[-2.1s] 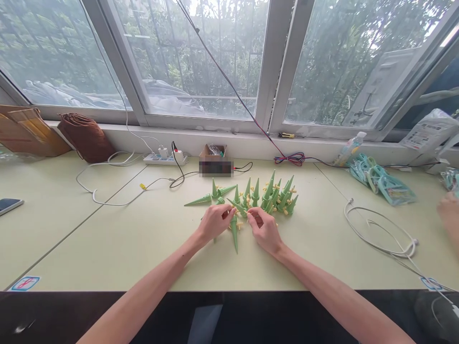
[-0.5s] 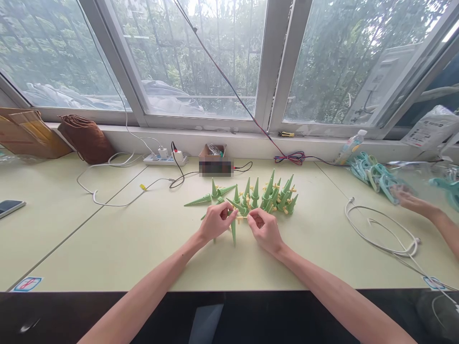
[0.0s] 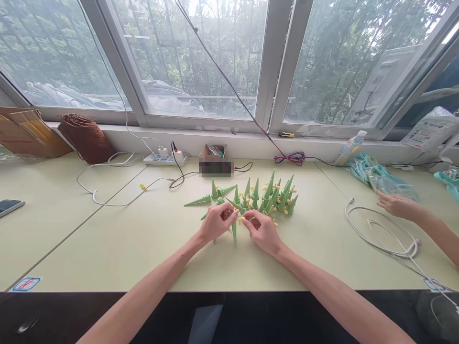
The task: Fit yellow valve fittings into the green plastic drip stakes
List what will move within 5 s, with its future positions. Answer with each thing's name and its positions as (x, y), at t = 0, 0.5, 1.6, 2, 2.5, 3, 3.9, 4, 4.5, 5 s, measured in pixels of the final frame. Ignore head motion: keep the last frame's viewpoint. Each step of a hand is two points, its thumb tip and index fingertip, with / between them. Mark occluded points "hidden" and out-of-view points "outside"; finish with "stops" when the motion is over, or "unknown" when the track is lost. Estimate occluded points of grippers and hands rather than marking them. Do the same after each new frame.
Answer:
right hand: (244, 220)/(243, 220) (244, 218)/(244, 224) (243, 220)/(244, 228) (242, 223)/(244, 229) (242, 222)/(244, 226) (243, 223)/(245, 229) (242, 223)/(243, 225) (242, 223)/(243, 225) (242, 223)/(243, 225) (244, 220)/(247, 230)

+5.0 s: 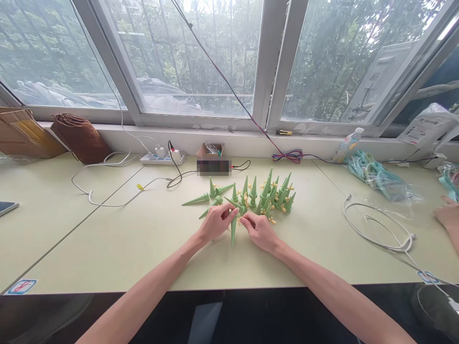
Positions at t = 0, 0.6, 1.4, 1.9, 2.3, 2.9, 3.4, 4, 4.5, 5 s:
green plastic drip stake: (233, 228) (235, 216) (204, 196) (199, 202) stops
green plastic drip stake: (199, 200) (199, 200) hidden hidden (191, 200) (187, 178) (229, 202) (219, 195) stops
small yellow valve fitting: (239, 217) (244, 217) (222, 208) (207, 202) stops
left hand: (237, 211)/(235, 215) (242, 219)/(241, 219) (208, 196)/(198, 204) (206, 192)/(201, 202) (196, 197)/(199, 195) (189, 183)/(187, 181) (231, 211)/(225, 208) (227, 202)/(221, 188) stops
right hand: (242, 218)/(245, 228) (247, 211)/(248, 224) (244, 215)/(245, 229) (244, 216)/(245, 230) (243, 217)/(245, 231) (242, 219)/(243, 233) (240, 222)/(241, 230) (240, 224)/(239, 228) (229, 224)/(230, 225) (238, 221)/(230, 210)

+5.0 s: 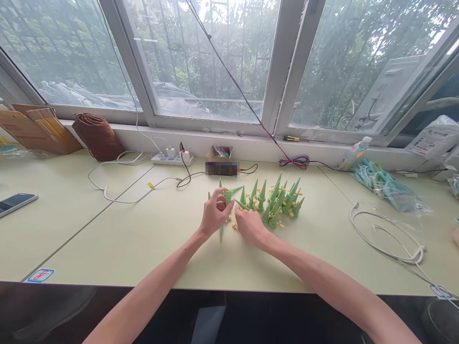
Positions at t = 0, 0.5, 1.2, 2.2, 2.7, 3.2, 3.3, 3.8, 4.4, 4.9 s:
green plastic drip stake: (228, 198) (229, 199) (232, 200) (240, 211) (242, 216) stops
small yellow valve fitting: hidden (236, 209) (240, 211) (251, 211) (250, 211) stops
left hand: (234, 203)/(230, 193) (235, 203)/(230, 194) (238, 205)/(234, 196) (245, 214)/(241, 205) (248, 219)/(245, 210) (247, 217)/(245, 208) stops
right hand: (245, 223)/(237, 212) (244, 221)/(237, 218) (243, 219)/(244, 225) (256, 212)/(253, 214) (255, 213)/(252, 215) (254, 214)/(251, 215) (254, 213)/(250, 215) (254, 214)/(250, 217) (249, 217)/(246, 211) (249, 219)/(244, 215)

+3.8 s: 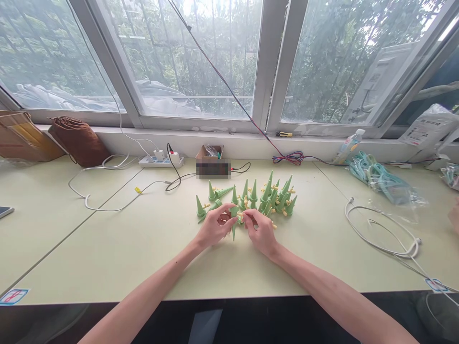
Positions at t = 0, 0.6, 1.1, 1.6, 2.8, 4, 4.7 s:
small yellow valve fitting: (241, 214) (239, 214) (238, 215) (242, 217) (242, 224) (249, 213) (244, 223)
left hand: (238, 219)/(237, 210) (236, 214)/(236, 206) (236, 218)/(237, 209) (237, 224)/(241, 214) (237, 225)/(242, 217) (233, 212)/(231, 212) (241, 226)/(236, 232)

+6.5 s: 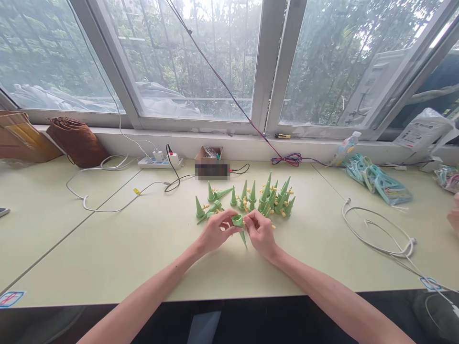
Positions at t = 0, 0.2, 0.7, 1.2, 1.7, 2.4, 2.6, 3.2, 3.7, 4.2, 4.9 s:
green plastic drip stake: (240, 226) (240, 224) (240, 224) (239, 224) (239, 222) (240, 223) (239, 222) (239, 222) (238, 221) (236, 216) (235, 218)
left hand: (242, 227)/(239, 219) (241, 227)/(241, 217) (240, 228)/(241, 217) (239, 218)/(238, 234) (241, 227)/(240, 231) (238, 225)/(243, 224) (242, 225)/(236, 231) (243, 225)/(234, 231) (243, 226)/(233, 231) (236, 220)/(235, 226) (237, 222)/(233, 221)
right hand: (246, 217)/(247, 225) (247, 218)/(248, 225) (247, 216)/(247, 224) (247, 220)/(248, 228) (245, 220)/(246, 227) (245, 217)/(247, 225) (245, 219)/(247, 227) (244, 219)/(247, 228) (243, 220)/(245, 228) (237, 225)/(240, 228) (243, 218)/(242, 223)

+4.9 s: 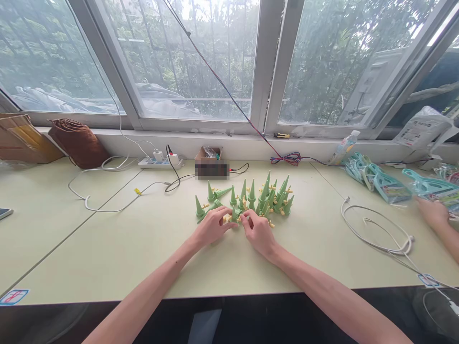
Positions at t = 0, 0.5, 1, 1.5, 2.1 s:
small yellow valve fitting: (227, 219) (225, 217) (228, 217) (229, 216) (233, 212)
left hand: (237, 221)/(233, 220) (225, 217)/(225, 219) (224, 218)/(224, 224) (224, 215)/(225, 221) (230, 216)/(235, 216)

